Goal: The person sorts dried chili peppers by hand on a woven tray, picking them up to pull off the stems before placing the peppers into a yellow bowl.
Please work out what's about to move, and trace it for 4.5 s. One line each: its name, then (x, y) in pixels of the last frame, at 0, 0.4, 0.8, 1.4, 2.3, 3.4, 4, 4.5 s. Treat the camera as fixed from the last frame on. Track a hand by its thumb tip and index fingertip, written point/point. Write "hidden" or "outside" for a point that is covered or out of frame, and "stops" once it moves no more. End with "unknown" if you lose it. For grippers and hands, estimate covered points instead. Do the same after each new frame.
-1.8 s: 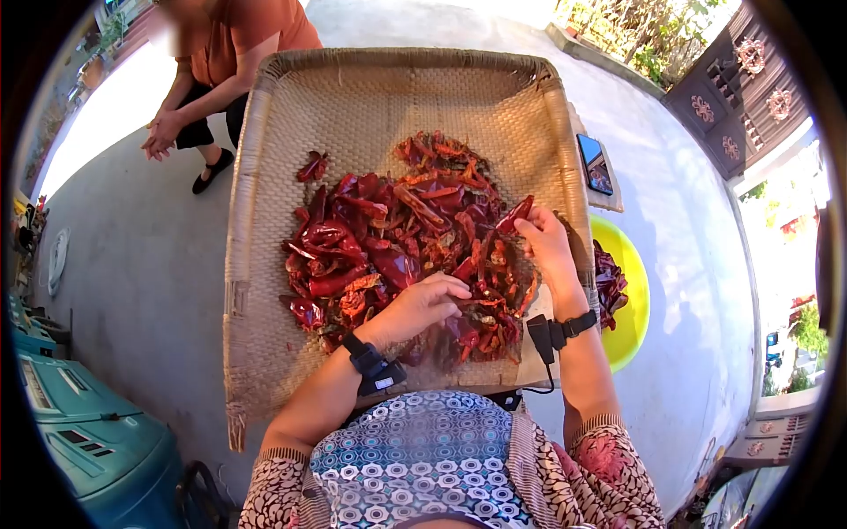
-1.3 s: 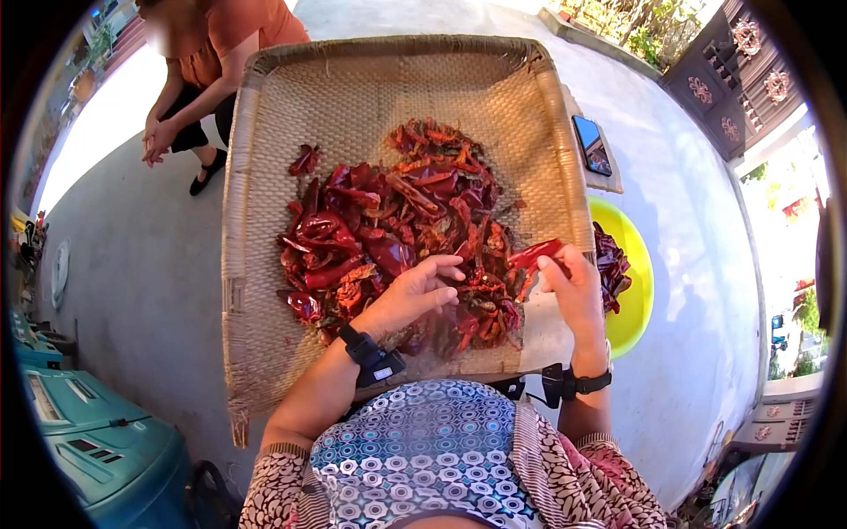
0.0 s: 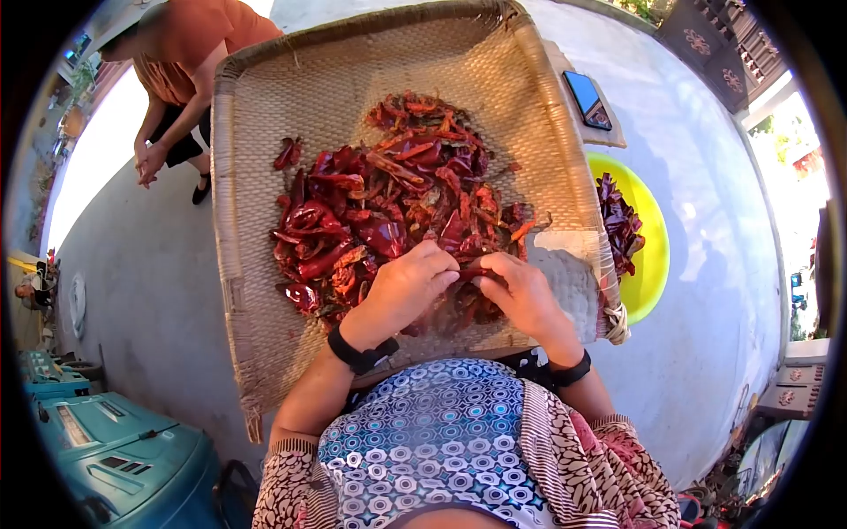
dark red dried chili: (472, 270) (630, 199) hidden hidden hidden hidden hidden hidden
dark red dried chili: (453, 229) (453, 231) (470, 247) hidden hidden hidden hidden hidden
short dark red dried chili: hidden hidden hidden hidden hidden (495, 184) (431, 244) (428, 250)
left hand: (451, 278)/(451, 269) (445, 275)/(453, 255) (454, 285)/(466, 268) (447, 265)/(460, 253) (450, 264)/(449, 241) (429, 263)/(436, 253) (423, 255)/(426, 259) (407, 255)/(413, 260)
right hand: (479, 284)/(480, 265) (615, 221)/(602, 210) (481, 257)/(482, 236) (542, 211)/(547, 190) (479, 251)/(479, 241) (472, 194)/(490, 174) (429, 266)/(422, 228) (441, 264)/(430, 230)

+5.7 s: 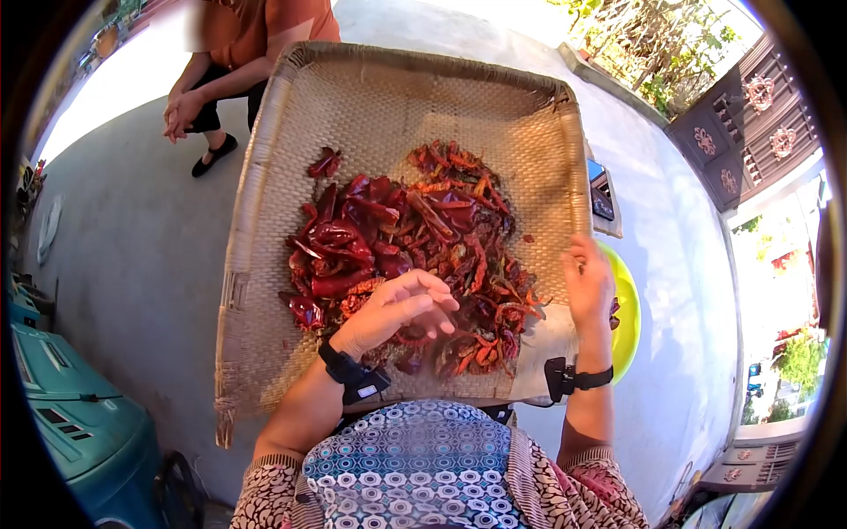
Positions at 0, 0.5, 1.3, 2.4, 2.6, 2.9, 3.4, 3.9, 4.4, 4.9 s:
small red dried chili: hidden (521, 233) (589, 259) hidden hidden hidden hidden hidden hidden hidden
broad flat red dried chili: (455, 210) (455, 210) (455, 210) (453, 205) (461, 194) (463, 251) (553, 281) hidden hidden hidden
thin red dried chili: hidden hidden hidden hidden hidden hidden hidden (471, 235) (497, 272) hidden
left hand: (430, 295)/(445, 293) (420, 293)/(435, 289) (416, 292)/(432, 286) (408, 288)/(429, 283) (408, 289)/(428, 281) (427, 292)/(437, 280) (418, 297)/(434, 293) (368, 270)/(388, 270) (395, 278)/(416, 252) (386, 272)/(405, 254)
right hand: (566, 258)/(575, 239) (523, 235)/(526, 227) (590, 267)/(593, 259) (451, 221)/(455, 196) (466, 206)/(470, 185) (469, 266)/(467, 254) (552, 293)/(555, 282) (466, 249)/(473, 223) (499, 280)/(503, 267) (492, 252)/(500, 227)

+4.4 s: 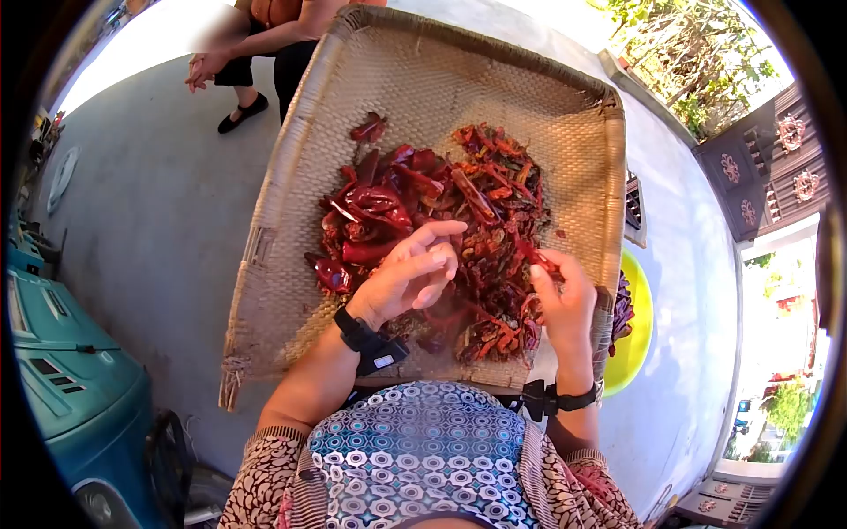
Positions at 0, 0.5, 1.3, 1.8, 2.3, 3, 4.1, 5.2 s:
long brownish red dried chili: (472, 194) (472, 194) (468, 264) hidden hidden hidden hidden hidden
glossy wide red dried chili: hidden hidden hidden hidden (440, 255) (440, 255) (462, 267) hidden
left hand: (441, 251)/(461, 228) (433, 243)/(452, 229) (447, 252)/(465, 247) (444, 247)/(459, 242) (431, 225)/(443, 221) (422, 299)/(424, 288) (445, 273)/(458, 255) (409, 228)/(410, 212)
right hand: (539, 267)/(543, 255) (534, 239)/(543, 216) (488, 286)/(491, 269) (582, 292)/(579, 280) (467, 281)/(475, 252) (611, 297)/(623, 284) (561, 306)/(572, 287) (573, 295)/(569, 283)

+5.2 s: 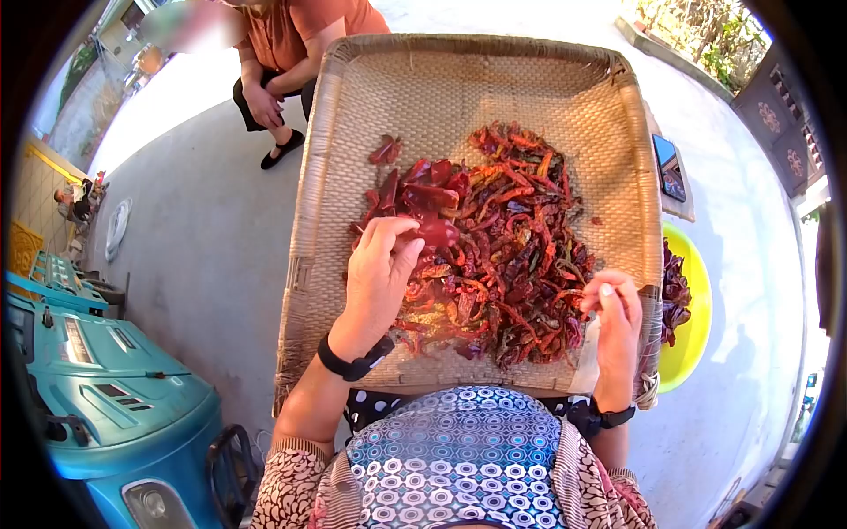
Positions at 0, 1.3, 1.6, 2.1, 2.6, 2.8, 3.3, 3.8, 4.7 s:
glossy dark red dried chili: hidden (493, 318) (564, 285) hidden hidden hidden hidden hidden hidden
broad red dried chili: hidden hidden hidden (429, 249) (547, 290) (667, 273) hidden hidden hidden
long smooth red dried chili: (395, 269) (395, 269) (395, 269) (395, 269) (395, 269) (416, 282) (475, 319) (595, 287) hidden
shiny stubby red dried chili: (366, 293) (366, 293) (366, 293) (366, 293) (366, 293) (366, 293) (366, 293) (401, 300) (466, 311)
left hand: (417, 243)/(414, 228) (475, 325)/(474, 309) (418, 267)/(424, 242) (430, 260)/(429, 242) (445, 301)/(447, 274) (394, 291)/(398, 265) (461, 332)/(465, 311) (379, 297)/(371, 277) (451, 323)/(451, 313)
right hand: (603, 288)/(597, 275) (509, 326)/(508, 311) (596, 292)/(589, 286) (594, 298)/(583, 284) (548, 320)/(539, 316) (660, 290)/(648, 287) (552, 326)/(550, 297) (623, 294)/(614, 291) (473, 342)/(467, 327)

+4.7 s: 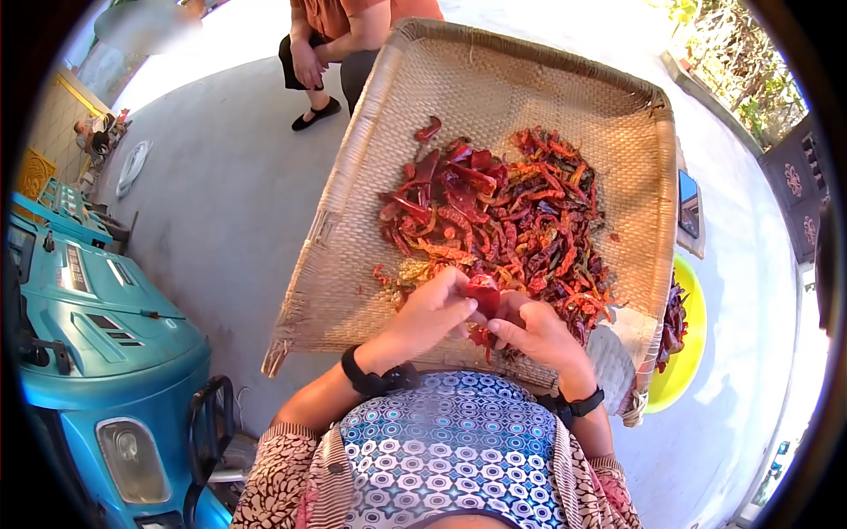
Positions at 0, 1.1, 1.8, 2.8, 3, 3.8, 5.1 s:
heap of dried chilies: (499, 234) (495, 238) (503, 245) (505, 262) stops
dark red dried chili: hidden hidden hidden hidden hidden (493, 264) (699, 314)
left hand: (474, 301)/(474, 292) (488, 174)/(471, 149) (470, 255)/(480, 242) (460, 283)/(473, 263) (454, 269)/(470, 251) (477, 270)/(486, 252) (399, 238)/(402, 223)
right hand: (492, 322)/(486, 309) (661, 326)/(662, 326) (657, 319)/(668, 315) (548, 205)/(552, 194) (539, 263)/(539, 243) (503, 279)/(510, 261) (695, 318)/(685, 298)

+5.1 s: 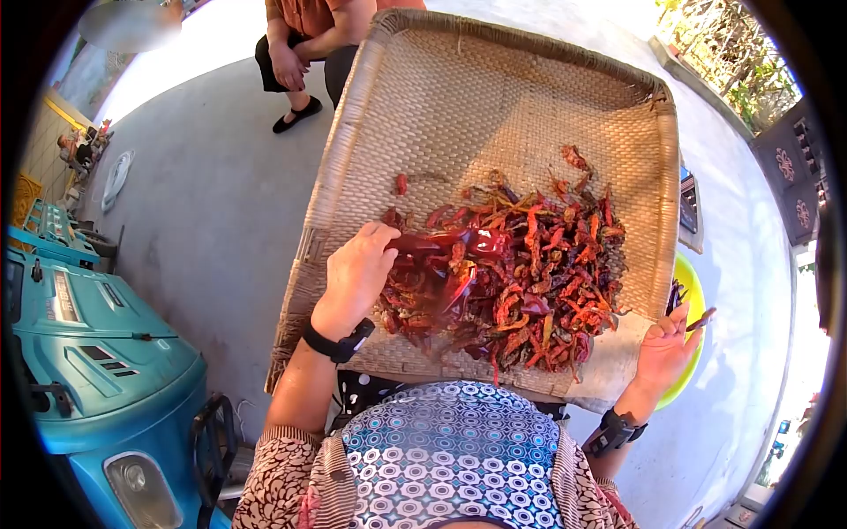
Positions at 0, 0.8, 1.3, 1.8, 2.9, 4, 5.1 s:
broad maroon dried chili: (414, 243) (585, 275) hidden hidden hidden hidden hidden
red dried chili: hidden hidden (420, 254) (452, 280) hidden hidden hidden
left hand: (390, 253)/(392, 237) (412, 276)/(410, 258) (412, 264)/(408, 245) (440, 278)/(438, 265) (450, 314)/(451, 304) (473, 332)/(478, 319) (445, 296)/(449, 283)
right hand: (698, 323)/(688, 302) (598, 296)/(589, 298) (627, 298)/(620, 284) (457, 316)/(460, 299) (511, 311)/(509, 284) (526, 331)/(521, 328) (513, 314)/(513, 289)

